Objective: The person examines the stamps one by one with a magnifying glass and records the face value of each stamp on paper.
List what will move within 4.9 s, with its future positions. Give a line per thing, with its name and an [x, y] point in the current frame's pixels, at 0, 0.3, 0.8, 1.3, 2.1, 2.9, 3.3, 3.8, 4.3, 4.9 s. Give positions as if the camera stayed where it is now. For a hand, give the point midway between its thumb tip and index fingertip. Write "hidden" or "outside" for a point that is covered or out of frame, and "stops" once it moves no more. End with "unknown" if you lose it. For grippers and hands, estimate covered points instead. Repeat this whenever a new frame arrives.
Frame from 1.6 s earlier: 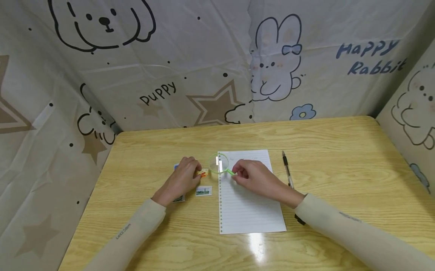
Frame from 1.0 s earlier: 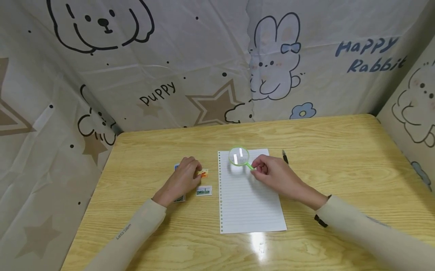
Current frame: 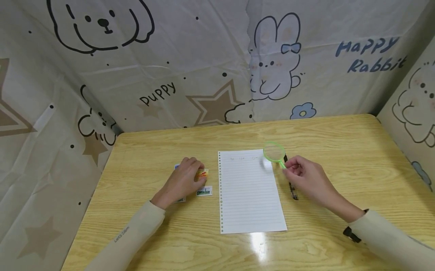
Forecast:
green magnifying glass: [275, 154] [286, 153] [299, 156] [307, 159] [312, 162] stops
black and clear pen: [291, 183] [291, 183] [291, 183] [291, 183] [291, 183] [291, 183] [291, 183] [291, 183] [290, 175] [292, 171]
left hand: [205, 173] [208, 175] [218, 182] [221, 188] stops
right hand: [282, 168] [290, 168] [302, 169] [309, 172] [313, 176] [313, 172] [299, 169] [285, 168] [283, 170] [282, 166]

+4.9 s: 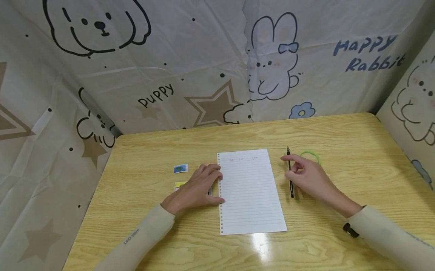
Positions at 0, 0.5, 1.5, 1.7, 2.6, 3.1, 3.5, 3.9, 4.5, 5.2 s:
black and clear pen: [290, 172] [287, 161] [307, 147] [306, 150] [265, 155] [253, 154] stops
right hand: [281, 166] [282, 164] [282, 149] [276, 153] [245, 158] [236, 160] stops

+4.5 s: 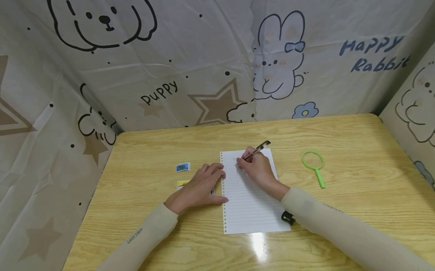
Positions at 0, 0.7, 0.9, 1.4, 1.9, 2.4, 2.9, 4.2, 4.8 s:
black and clear pen: [254, 153] [256, 154] [255, 154] [257, 153] [256, 155] [261, 159] [264, 156] [289, 157] [296, 162]
right hand: [239, 160] [241, 160] [240, 160] [241, 159] [240, 158] [250, 155] [257, 151] [280, 154] [283, 161]

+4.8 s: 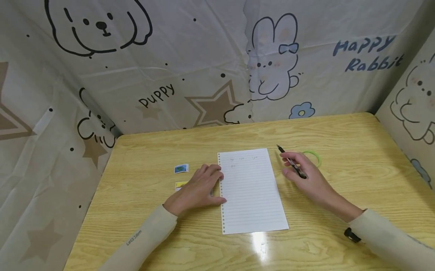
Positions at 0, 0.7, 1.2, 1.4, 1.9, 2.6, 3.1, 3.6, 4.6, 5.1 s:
left hand: [223, 189] [223, 189] [223, 189] [224, 189] [224, 189] [223, 189] [224, 189] [224, 189] [222, 177] [213, 171]
right hand: [280, 161] [280, 169] [278, 173] [277, 175] [278, 176] [278, 177] [278, 178] [278, 178] [283, 164] [296, 161]

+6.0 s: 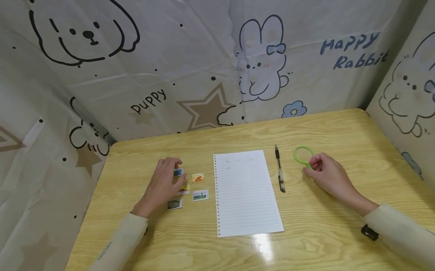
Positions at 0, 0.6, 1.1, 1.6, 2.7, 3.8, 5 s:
green magnifying glass: [304, 157] [305, 159] [304, 160] [298, 157] [237, 157] [186, 169] [185, 163]
left hand: [185, 168] [178, 172] stops
right hand: [303, 165] [307, 170] [307, 171] [302, 167] [248, 167] [201, 175] [202, 171]

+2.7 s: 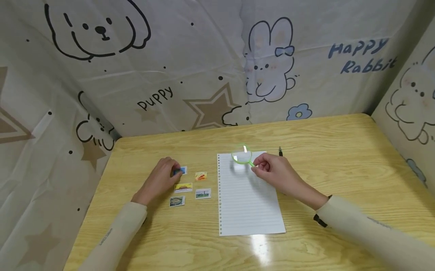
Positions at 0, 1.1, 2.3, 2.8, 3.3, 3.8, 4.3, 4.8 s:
green magnifying glass: [243, 156] [193, 167] [193, 160] [219, 152] [241, 149] [266, 148] [290, 150] [311, 158]
right hand: [252, 167] [205, 174] [207, 170] [228, 164] [249, 162] [272, 162] [293, 164] [313, 170]

